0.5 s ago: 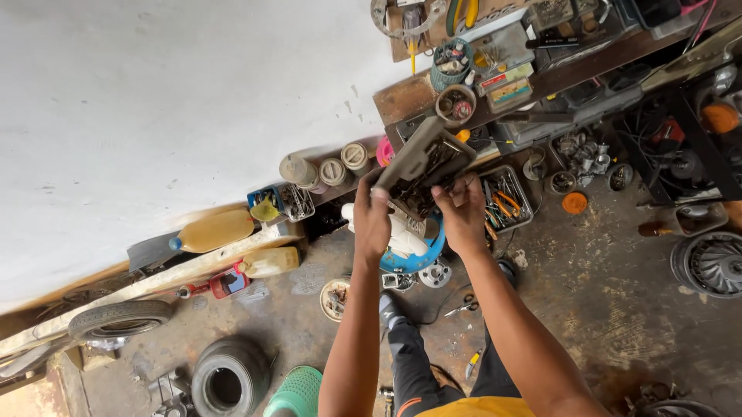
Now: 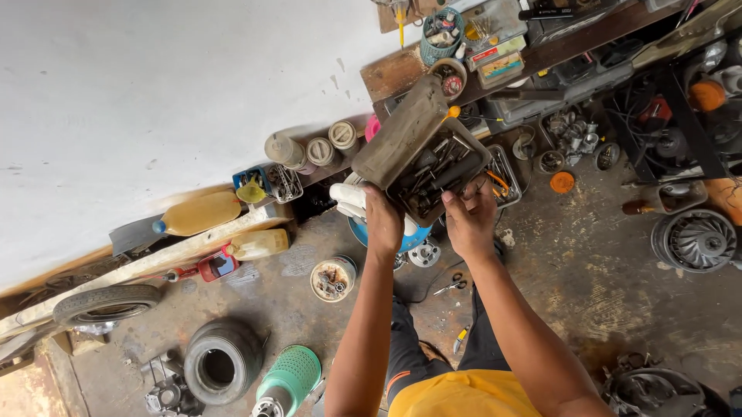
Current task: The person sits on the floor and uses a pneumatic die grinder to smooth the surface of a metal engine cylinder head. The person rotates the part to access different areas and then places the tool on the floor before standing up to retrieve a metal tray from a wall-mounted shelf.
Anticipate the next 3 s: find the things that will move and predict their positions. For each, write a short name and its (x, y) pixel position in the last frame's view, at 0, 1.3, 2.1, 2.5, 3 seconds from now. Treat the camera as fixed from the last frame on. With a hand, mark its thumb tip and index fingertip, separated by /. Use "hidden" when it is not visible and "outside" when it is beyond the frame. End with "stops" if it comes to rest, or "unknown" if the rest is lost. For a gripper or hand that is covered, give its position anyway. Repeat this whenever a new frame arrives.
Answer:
metal tool box with hinged lid: (429, 162) (262, 357) (124, 416) (76, 404) outside
left hand: (371, 190)/(388, 180) outside/(248, 387) outside outside outside
right hand: (446, 198)/(469, 206) (314, 350)/(327, 336) (146, 386)/(160, 381) (107, 366)/(120, 370) (107, 416)/outside

